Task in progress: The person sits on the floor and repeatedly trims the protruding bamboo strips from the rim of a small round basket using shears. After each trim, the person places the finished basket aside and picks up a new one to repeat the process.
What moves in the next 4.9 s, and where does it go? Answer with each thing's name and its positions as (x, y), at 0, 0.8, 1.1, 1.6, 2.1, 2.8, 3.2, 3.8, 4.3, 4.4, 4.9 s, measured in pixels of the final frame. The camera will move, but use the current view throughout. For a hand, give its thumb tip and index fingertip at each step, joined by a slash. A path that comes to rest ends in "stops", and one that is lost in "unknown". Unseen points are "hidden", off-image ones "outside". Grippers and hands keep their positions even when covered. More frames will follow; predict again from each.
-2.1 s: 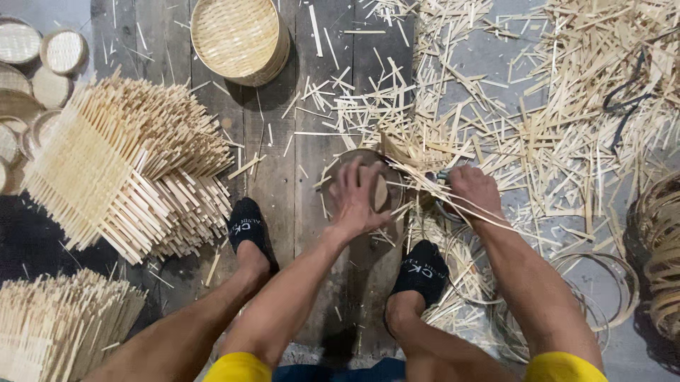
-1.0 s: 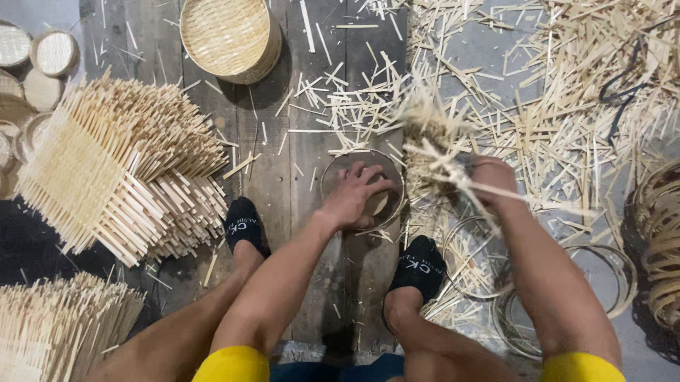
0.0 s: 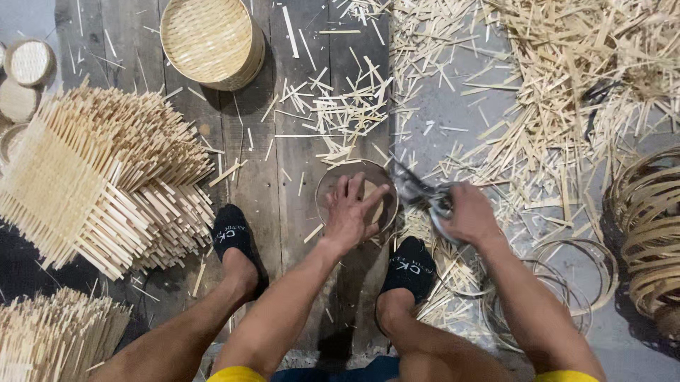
dark metal shears: (425, 195) (418, 182) (459, 158) stops
round wooden mold disc: (357, 199) (357, 199) (357, 199) (357, 199) (361, 208) (361, 212) (360, 211) (386, 209) (416, 218) (417, 219) (414, 226)
small round woven basket: (357, 201) (357, 201) (357, 202) (360, 207) (359, 207) (360, 210) (360, 209) (383, 186) (327, 181) (326, 181) (325, 129)
left hand: (375, 230)/(386, 188) (372, 234)/(387, 190) (364, 168)/(353, 148) (379, 174)/(371, 166) (329, 186)/(326, 183) (338, 229)/(340, 223) (339, 221)/(340, 223) (373, 194)/(371, 178) (300, 145)/(298, 157) (318, 164)/(307, 163) (314, 174)/(321, 154)
right hand: (433, 209)/(452, 193) (432, 193)/(447, 190) (447, 185)/(480, 169) (394, 192)/(398, 195) (390, 214)/(390, 212) (392, 225)/(389, 223) (391, 223)/(391, 228) (374, 214)/(395, 196) (438, 230)/(423, 213) (440, 230)/(425, 215) (444, 241)/(430, 219)

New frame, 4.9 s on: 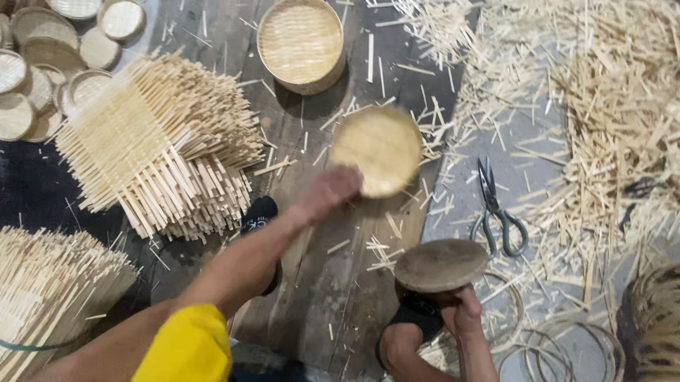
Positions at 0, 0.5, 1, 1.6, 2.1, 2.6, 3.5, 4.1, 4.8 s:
round wooden mold disc: (441, 265) (445, 268) (426, 246) (399, 221) (385, 215) (385, 215) hidden hidden hidden
small round woven basket: (376, 152) (299, 33) (296, 47) stops
square woven bamboo mat: (117, 143) (117, 143) (117, 143) (129, 133) (107, 151) (295, 153) (377, 213) stops
left hand: (346, 190)/(359, 174) (303, 87)/(317, 77) (301, 93)/(303, 67) (203, 180)/(193, 160) (190, 150)/(187, 160) (334, 223)/(337, 225) (335, 204)/(326, 188) (356, 240)/(379, 219) (344, 252)/(371, 220)
right hand: (456, 290)/(445, 264) (464, 294)/(454, 269) (447, 260)/(440, 245) (431, 236)/(423, 239) (422, 246)/(413, 247) (456, 236)/(429, 231) (415, 230)/(417, 224) (424, 229)/(426, 226) (517, 317)/(522, 318)

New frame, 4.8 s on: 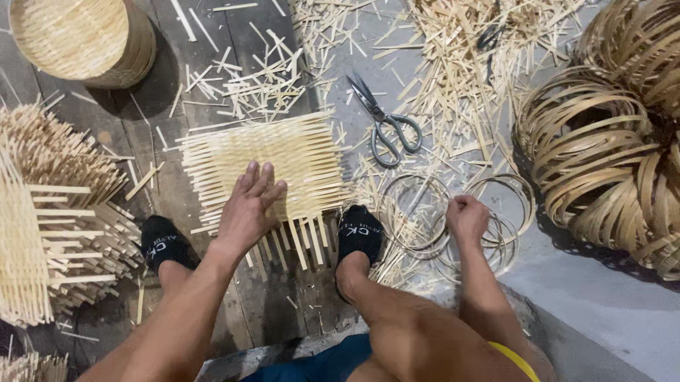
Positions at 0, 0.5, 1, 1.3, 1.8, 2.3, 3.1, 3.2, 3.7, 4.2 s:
thin bamboo hoop: (480, 236) (408, 223) (381, 252) (376, 258) (321, 133) (292, 166) stops
left hand: (277, 225)/(285, 183) (385, 177)/(387, 151) (291, 116)/(340, 191) (286, 133)/(317, 193) (265, 111)/(296, 138) (214, 135)/(228, 151) (244, 165)/(240, 162) (246, 170)/(240, 166) stops
right hand: (451, 200)/(456, 199) (429, 164)/(426, 156) (342, 193)/(331, 185) (316, 199)/(324, 189) (331, 147)/(342, 137) (344, 100)/(328, 125) (332, 146)/(334, 138) (330, 149)/(332, 139) stops

